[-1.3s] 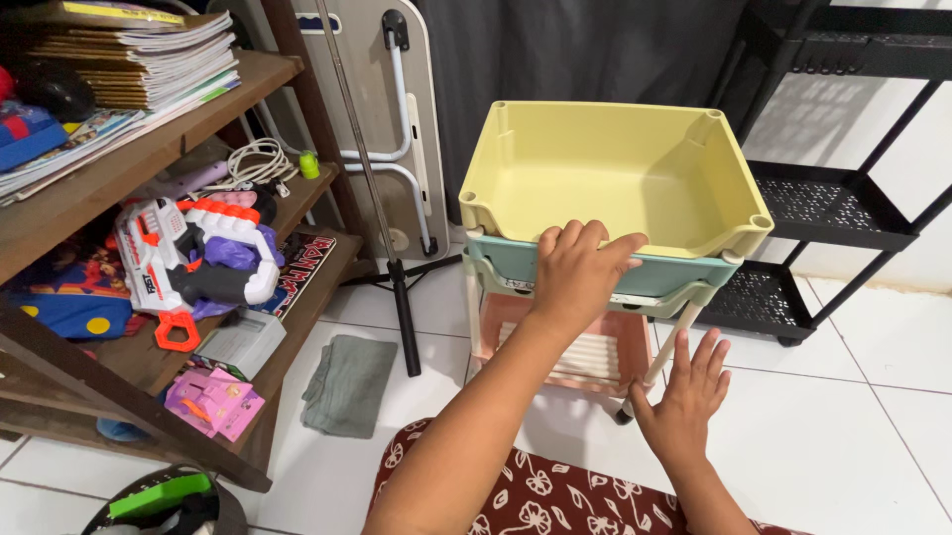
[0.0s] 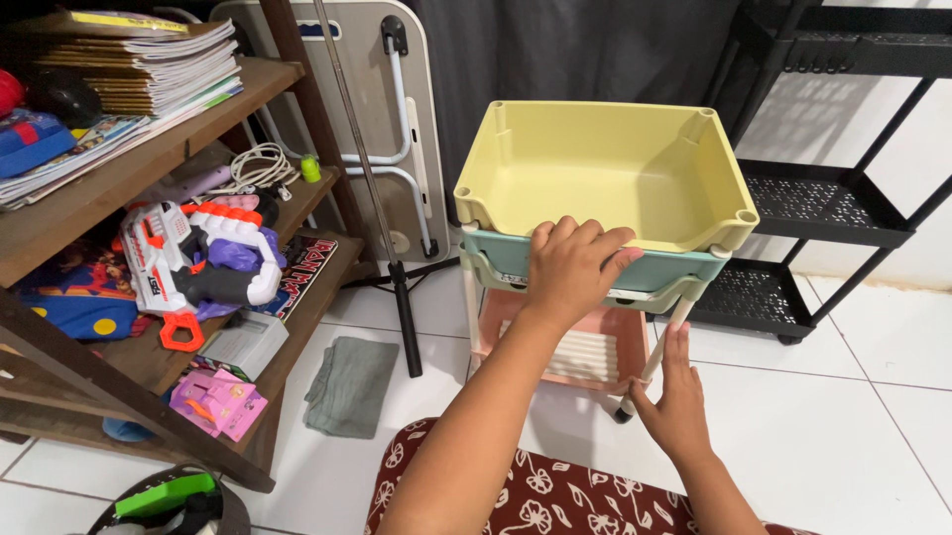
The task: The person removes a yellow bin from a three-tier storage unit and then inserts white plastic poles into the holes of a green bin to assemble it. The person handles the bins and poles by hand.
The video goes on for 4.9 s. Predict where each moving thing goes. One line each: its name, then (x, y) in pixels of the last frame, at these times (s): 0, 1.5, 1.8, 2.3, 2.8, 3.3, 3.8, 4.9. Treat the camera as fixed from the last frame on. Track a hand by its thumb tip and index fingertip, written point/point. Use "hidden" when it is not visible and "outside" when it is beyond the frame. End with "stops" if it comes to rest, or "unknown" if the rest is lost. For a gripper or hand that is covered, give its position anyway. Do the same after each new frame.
teal plastic bin: (643, 272) (643, 272) (643, 272) (643, 272) (643, 272) (643, 272) (643, 272) (601, 272)
left hand: (638, 256)/(627, 236) (631, 244)/(628, 230) (627, 245)/(627, 231) (629, 249)/(629, 233) (624, 252)/(625, 236) (626, 253)/(625, 238) (626, 264)/(628, 238) (539, 252)/(505, 231)
right hand: (633, 383)/(676, 324) (630, 386)/(673, 328) (630, 386)/(672, 328) (629, 387)/(673, 328) (630, 386)/(675, 328) (629, 387)/(673, 327) (628, 387)/(674, 328) (674, 270)/(722, 241)

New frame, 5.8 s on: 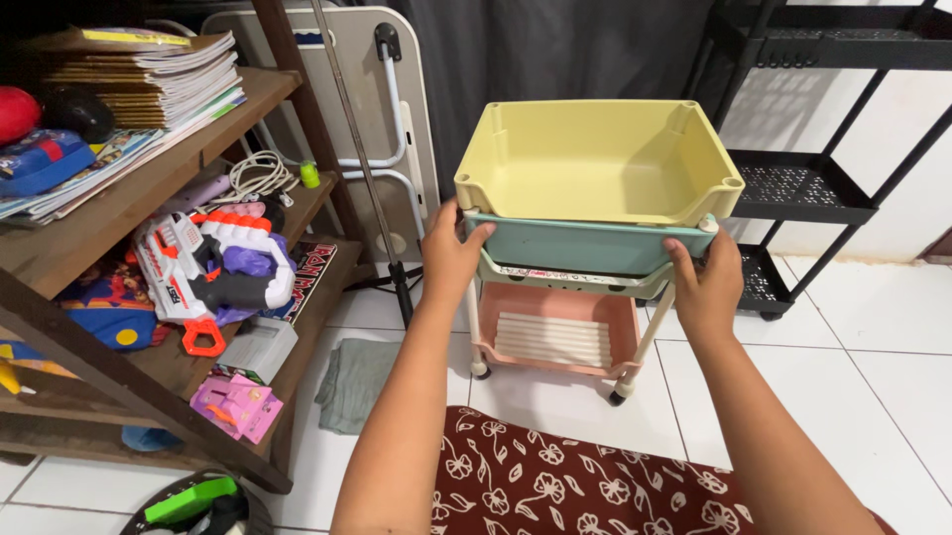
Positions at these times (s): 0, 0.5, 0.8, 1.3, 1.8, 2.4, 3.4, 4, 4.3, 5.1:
yellow plastic bin: (598, 163) (595, 162) (596, 161) (598, 162) (597, 163) (602, 158) (876, 106) (816, 312) (764, 343) (738, 348)
teal plastic bin: (588, 247) (585, 245) (585, 245) (586, 246) (572, 246) (560, 240) (789, 206) (742, 354) (704, 384) (733, 391)
left hand: (492, 226)/(464, 191) (483, 220)/(458, 190) (482, 224)/(455, 191) (481, 235)/(458, 209) (481, 237)/(463, 223) (496, 252)/(461, 211) (566, 273)/(568, 266) (553, 269)/(553, 266) stops
right hand: (667, 242)/(698, 227) (666, 243)/(695, 226) (666, 243)/(696, 228) (665, 247)/(697, 230) (624, 249)/(655, 203) (584, 239)/(594, 213) (843, 238)/(874, 223) (767, 367)/(785, 354) (728, 395)/(738, 377) (675, 353)/(717, 330)

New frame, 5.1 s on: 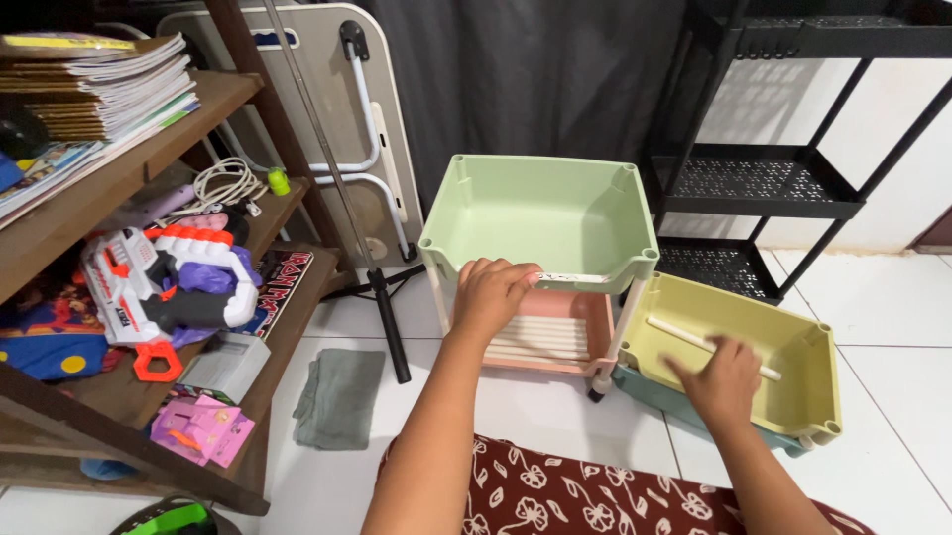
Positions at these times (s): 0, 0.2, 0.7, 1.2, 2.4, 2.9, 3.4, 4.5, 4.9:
left hand: (537, 276)/(535, 274) (533, 280)/(536, 276) (511, 265)/(516, 267) (528, 258)/(517, 263) (527, 239)/(516, 264) (523, 245)/(516, 260) (522, 350)/(524, 339) (521, 347)/(516, 347) (529, 355)/(526, 309)
right hand: (667, 363)/(710, 338) (656, 289)/(674, 276) (536, 261)/(539, 243) (538, 259)/(540, 259) (543, 247)/(551, 255) (539, 264)/(544, 256) (542, 370)/(540, 333) (548, 361)/(546, 349) (549, 356)/(545, 344)

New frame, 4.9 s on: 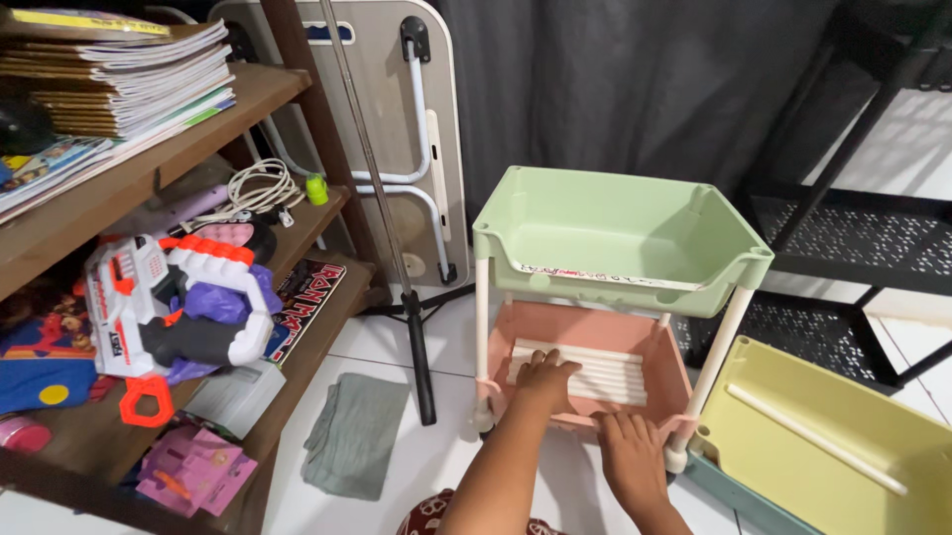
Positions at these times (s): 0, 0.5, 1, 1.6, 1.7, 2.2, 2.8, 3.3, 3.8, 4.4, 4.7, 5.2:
bundle of white plastic poles: (582, 373) (587, 364) (583, 365) (567, 359) (564, 368) (575, 454) outside outside (591, 504) (598, 510) (596, 507) (593, 503)
left hand: (574, 420)/(575, 363) (578, 401)/(579, 348) (575, 399)/(575, 375) (579, 372)/(576, 351) (579, 383)/(574, 361) (598, 445)/(568, 410) (635, 478)/(623, 444) (642, 480)/(631, 432) (622, 452)/(612, 425) (628, 451)/(615, 427) (627, 452)/(614, 427) (625, 455)/(623, 439)
right hand: (602, 433)/(599, 416) (599, 425)/(599, 410) (599, 430)/(604, 411) (597, 421)/(596, 408) (597, 422)/(595, 405) (605, 428)/(601, 413) (601, 520)/(623, 455) (592, 520)/(597, 500) (592, 504)/(596, 477) (590, 507)/(594, 478) (589, 508)/(593, 479) (591, 504)/(610, 461)

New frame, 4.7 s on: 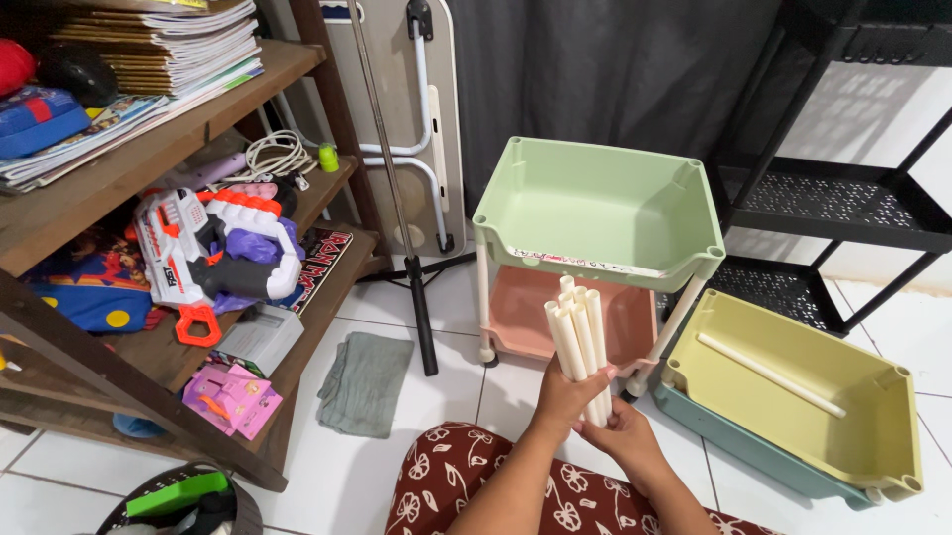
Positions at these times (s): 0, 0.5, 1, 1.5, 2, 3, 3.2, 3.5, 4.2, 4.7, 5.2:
bundle of white plastic poles: (580, 349) (577, 351) (584, 355) (584, 355) (585, 356) (586, 355) (586, 356) (588, 356) stops
left hand: (609, 371)/(598, 353) (607, 373)/(606, 362) (614, 382)/(609, 369) (613, 383)/(610, 371) (613, 385)/(610, 370) (614, 385)/(609, 368) (614, 384)/(609, 368) (613, 383)/(611, 370) (621, 392)/(620, 374) stops
right hand: (578, 426)/(581, 405) (579, 424)/(596, 392) (578, 428)/(595, 395) (577, 428)/(597, 401) (577, 429)/(597, 402) (578, 428)/(600, 400) (578, 428)/(599, 402) (577, 428)/(601, 393) (580, 427)/(610, 378) (580, 423)/(608, 389) (578, 422)/(609, 387)

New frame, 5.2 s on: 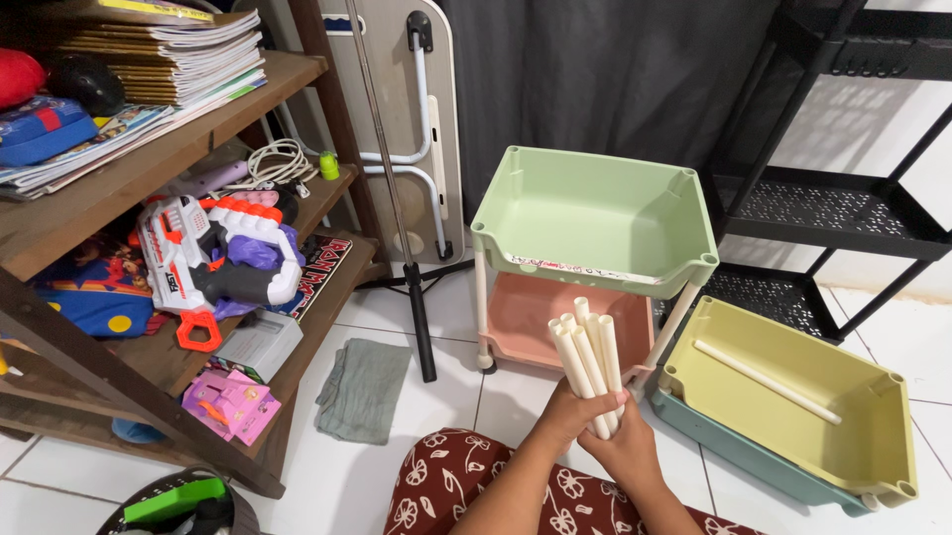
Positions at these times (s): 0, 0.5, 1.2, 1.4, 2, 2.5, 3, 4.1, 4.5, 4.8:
bundle of white plastic poles: (591, 367) (586, 368) (591, 369) (583, 365) (590, 368) (598, 369) (837, 345) (738, 388) (753, 399) (753, 399)
left hand: (619, 397)/(616, 375) (617, 396)/(615, 377) (619, 399)/(620, 368) (616, 392)/(614, 368) (627, 403)/(624, 360) (635, 410)/(626, 364) (631, 398)/(630, 382) (621, 387)/(624, 387) (626, 397)/(630, 391) (625, 399)/(629, 395)
right hand: (577, 428)/(608, 393) (579, 426)/(612, 385) (584, 429)/(636, 372) (580, 427)/(635, 366) (586, 427)/(627, 365) (598, 422)/(636, 363) (735, 365)/(809, 372) (769, 442)/(766, 405) (817, 371)/(822, 358) (812, 346)/(800, 327)

